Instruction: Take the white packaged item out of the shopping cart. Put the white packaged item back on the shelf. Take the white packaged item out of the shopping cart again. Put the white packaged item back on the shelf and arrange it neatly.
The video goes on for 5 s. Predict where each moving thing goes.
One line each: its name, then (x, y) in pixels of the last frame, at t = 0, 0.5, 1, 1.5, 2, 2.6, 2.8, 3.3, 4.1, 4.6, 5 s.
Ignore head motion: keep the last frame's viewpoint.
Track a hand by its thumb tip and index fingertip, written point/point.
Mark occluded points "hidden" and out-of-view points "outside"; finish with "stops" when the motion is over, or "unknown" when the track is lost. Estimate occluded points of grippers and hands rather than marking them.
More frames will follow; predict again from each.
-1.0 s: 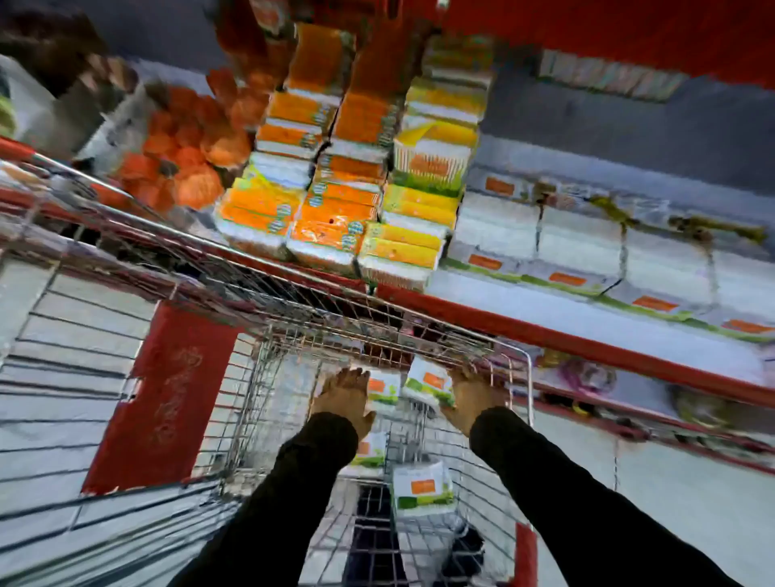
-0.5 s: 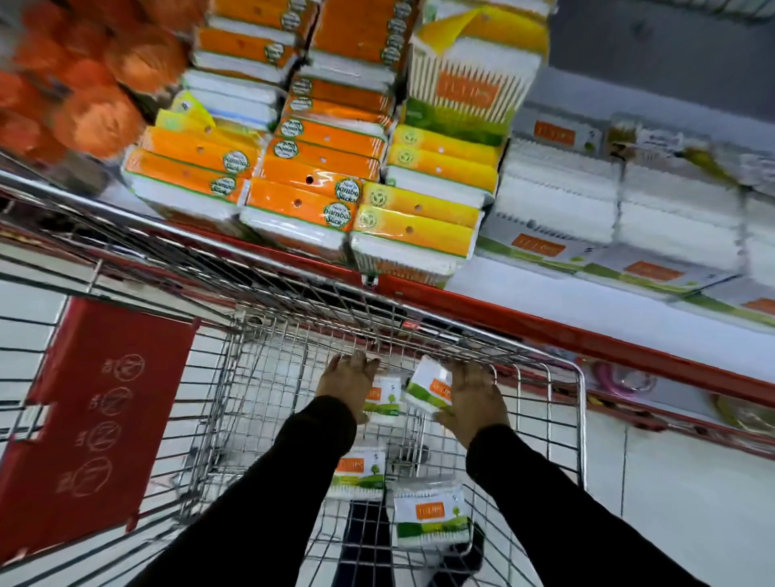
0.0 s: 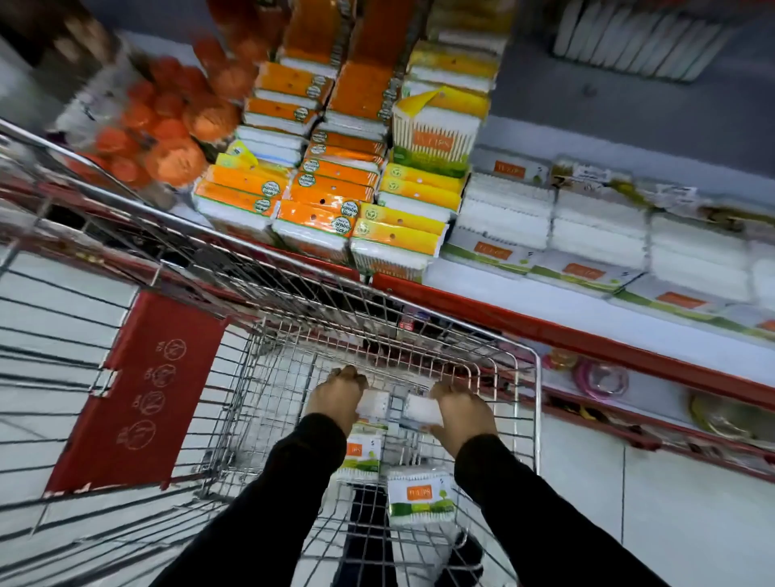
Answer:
white cotton swab pack: (368, 405) (413, 388) (516, 273) (506, 273) (487, 273) stops
white cotton swab pack: (425, 410) (519, 414) (611, 298) (575, 292) (582, 300) stops
white cotton swab pack: (356, 453) (356, 453) (356, 453) (356, 453) (358, 453) (360, 453) (360, 457) (355, 466) (520, 445) outside (760, 337)
white cotton swab pack: (420, 495) (420, 495) (420, 495) (420, 495) (420, 495) (414, 494) (413, 495) (416, 485) (651, 464) outside outside
left hand: (354, 414)/(359, 386) (410, 408)/(409, 352) (491, 276)/(504, 242) (477, 268)/(503, 236) (452, 382)/(457, 326) (347, 477)/(341, 415) (351, 473)/(346, 420) (333, 470)/(340, 432) (500, 453)/(509, 400) (746, 358)/outside (703, 316)/(729, 286)
right hand: (427, 424)/(437, 394) (541, 440)/(548, 391) (630, 320)/(640, 270) (604, 310)/(596, 268) (503, 414)/(508, 366) (432, 503)/(424, 460) (433, 501)/(423, 462) (435, 495)/(426, 460) (705, 479)/(666, 439) outside outside

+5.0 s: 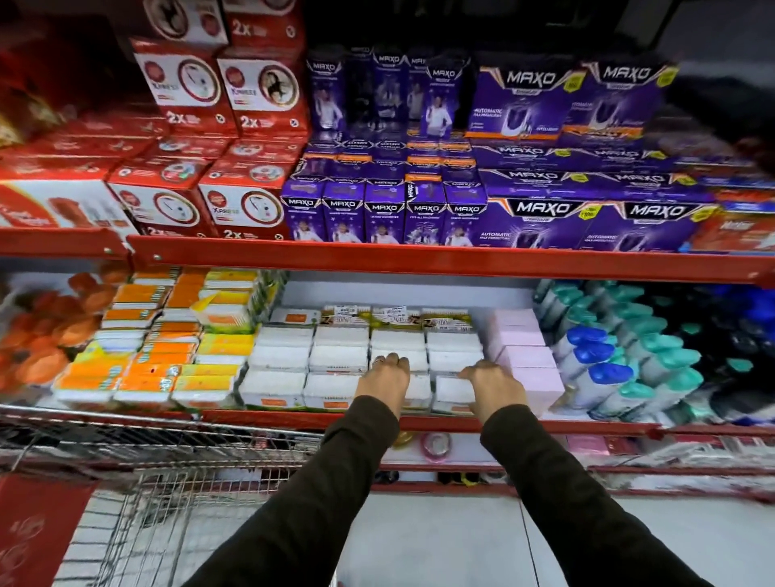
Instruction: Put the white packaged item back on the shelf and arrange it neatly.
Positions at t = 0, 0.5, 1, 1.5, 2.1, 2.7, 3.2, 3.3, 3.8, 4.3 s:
white cotton swab pack: (409, 391) (406, 392) (399, 392) (397, 388) (397, 386) (391, 386) stops
left hand: (379, 387)/(396, 365) (393, 394)/(402, 363) (371, 388)/(383, 403) (360, 390)/(373, 405) (306, 387)/(321, 400) (255, 392)/(269, 402) (270, 369)/(263, 358) (290, 359)/(282, 342) (324, 362)/(315, 331) (379, 366)/(368, 334)
right hand: (484, 397)/(464, 377) (465, 400)/(461, 368) (482, 392)/(464, 403) (472, 391)/(457, 406) (424, 387)/(415, 407) (369, 381)/(358, 403) (336, 372)/(347, 363) (338, 367)/(347, 346) (376, 352)/(395, 326) (423, 358)/(447, 335)

